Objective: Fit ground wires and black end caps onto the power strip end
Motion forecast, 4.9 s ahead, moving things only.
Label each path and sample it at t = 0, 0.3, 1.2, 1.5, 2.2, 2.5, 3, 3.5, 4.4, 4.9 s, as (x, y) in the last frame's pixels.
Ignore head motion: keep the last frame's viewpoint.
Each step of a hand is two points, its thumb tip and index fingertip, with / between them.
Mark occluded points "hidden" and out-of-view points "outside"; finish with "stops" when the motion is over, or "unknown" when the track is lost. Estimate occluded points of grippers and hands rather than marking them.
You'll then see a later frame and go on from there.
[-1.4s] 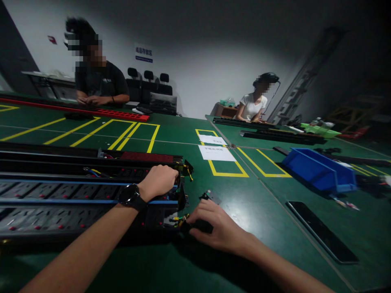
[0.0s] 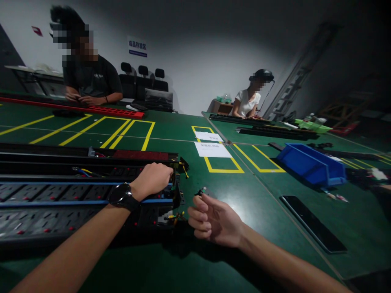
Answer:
black end cap: (177, 197) (177, 197) (177, 197) (177, 197) (177, 197) (177, 197) (177, 197) (177, 197) (181, 199) (207, 182)
left hand: (167, 173)/(167, 179) (167, 173)/(167, 180) (167, 174)/(168, 179) (167, 174)/(168, 179) (167, 174)/(168, 179) (167, 174)/(167, 179) (167, 174)/(167, 179) (167, 174)/(167, 180) (166, 174)/(168, 178) (176, 184)/(174, 183)
right hand: (202, 194)/(206, 211) (203, 196)/(211, 214) (186, 223)/(177, 221) (180, 232)/(172, 224) (180, 227)/(170, 222) (178, 228)/(166, 225) (179, 228)/(163, 219) (207, 186)/(203, 194) (189, 203)/(181, 196) (216, 175)/(215, 180)

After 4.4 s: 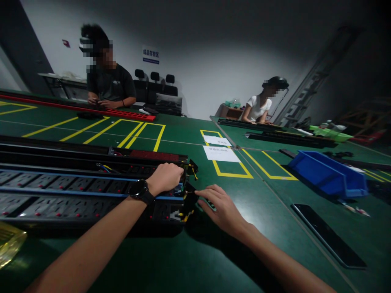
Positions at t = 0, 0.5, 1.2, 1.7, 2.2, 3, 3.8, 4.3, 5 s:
black end cap: (191, 198) (217, 184) (226, 182) (224, 181) (223, 181) (223, 181) (223, 181) (224, 181) (236, 181)
left hand: (177, 173)/(178, 178) (187, 183)/(185, 183) (180, 191)/(177, 191) (199, 200)/(197, 203) (204, 192)/(204, 185) (190, 201)/(193, 203) (200, 185)/(197, 186) (208, 206)/(208, 207) (215, 192)/(211, 185)
right hand: (199, 202)/(192, 194) (225, 178)/(224, 182) (232, 175)/(233, 178) (228, 176)/(227, 179) (227, 176)/(225, 178) (227, 177)/(225, 179) (228, 177)/(225, 179) (229, 175)/(227, 174) (215, 191)/(215, 196)

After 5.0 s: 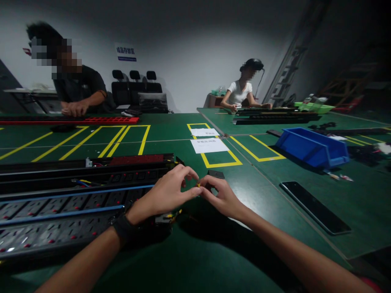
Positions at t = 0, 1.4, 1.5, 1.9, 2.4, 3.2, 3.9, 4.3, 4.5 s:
short yellow-green ground wire: (198, 186) (197, 183) (195, 181) (196, 183) (196, 181) (197, 183) (207, 207) (213, 222) (217, 230)
left hand: (198, 190)/(195, 183) (190, 187)/(192, 189) (189, 183)/(191, 185) (190, 182)/(191, 184) (190, 180)/(191, 181) (201, 184)/(197, 182) (215, 223)/(213, 229) (226, 243)/(219, 230) (189, 182)/(188, 174)
right hand: (198, 188)/(200, 192) (199, 181)/(200, 183) (197, 184)/(198, 186) (196, 187)/(197, 189) (197, 185)/(197, 187) (196, 191)/(191, 194) (230, 161)/(220, 167) (219, 169)/(211, 176) (213, 173)/(207, 181)

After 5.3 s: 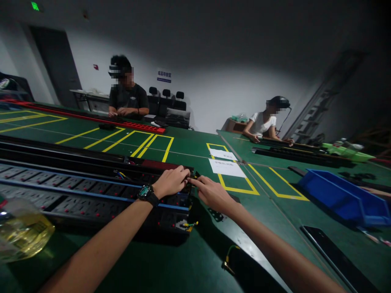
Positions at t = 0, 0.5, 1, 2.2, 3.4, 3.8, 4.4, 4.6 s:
black end cap: (193, 177) (215, 193) (224, 191) (235, 199) stops
short yellow-green ground wire: hidden (200, 185) (200, 185) (199, 177) (216, 194) stops
left hand: (185, 180)/(187, 178) (189, 185)/(187, 185) (183, 183)/(181, 185) (183, 180)/(180, 180) (193, 187)/(191, 190) (192, 188)/(189, 191) (192, 189)/(192, 189) (193, 188)/(192, 189)
right hand: (201, 191)/(189, 182) (223, 188)/(216, 189) (231, 187)/(228, 190) (200, 181)/(203, 183) (237, 192)/(233, 198) (232, 201)/(229, 207) stops

